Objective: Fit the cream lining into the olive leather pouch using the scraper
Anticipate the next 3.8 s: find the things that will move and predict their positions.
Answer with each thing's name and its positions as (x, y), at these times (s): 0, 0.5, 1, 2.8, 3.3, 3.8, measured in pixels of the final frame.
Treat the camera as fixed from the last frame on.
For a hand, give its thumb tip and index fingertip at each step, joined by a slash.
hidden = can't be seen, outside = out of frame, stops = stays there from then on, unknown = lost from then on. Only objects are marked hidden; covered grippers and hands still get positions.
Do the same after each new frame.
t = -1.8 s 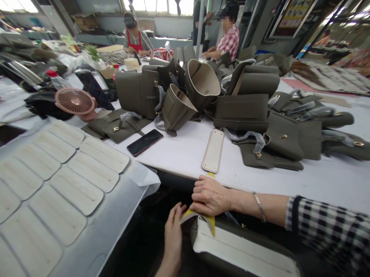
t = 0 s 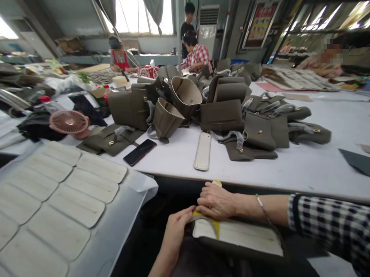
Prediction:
olive leather pouch with cream lining: (238, 239) (235, 233) (235, 231) stops
yellow scraper with white handle: (209, 214) (208, 195) (200, 193) (201, 255) (201, 244) hidden
right hand: (197, 211)/(206, 210) (201, 194)/(208, 200) (199, 210)/(193, 204) (193, 242)/(181, 253) (195, 233)/(182, 244) unknown

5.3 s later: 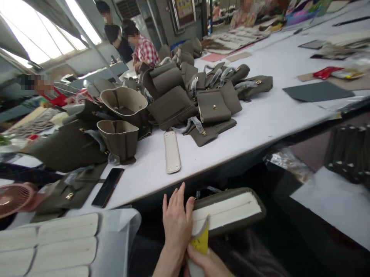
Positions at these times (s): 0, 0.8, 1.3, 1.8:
olive leather pouch with cream lining: (227, 213) (217, 218) (213, 219) (210, 219)
yellow scraper with white handle: (198, 248) (196, 153) stops
left hand: (191, 198)/(185, 183) (176, 235)/(174, 214) unknown
right hand: (187, 241)/(182, 267) (197, 159)/(198, 152) (225, 163)/(222, 164) (245, 190)/(237, 187)

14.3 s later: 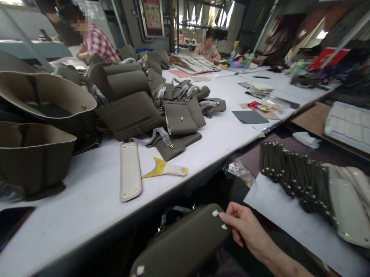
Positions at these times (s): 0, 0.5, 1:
olive leather pouch with cream lining: (179, 246) (185, 242) (188, 246)

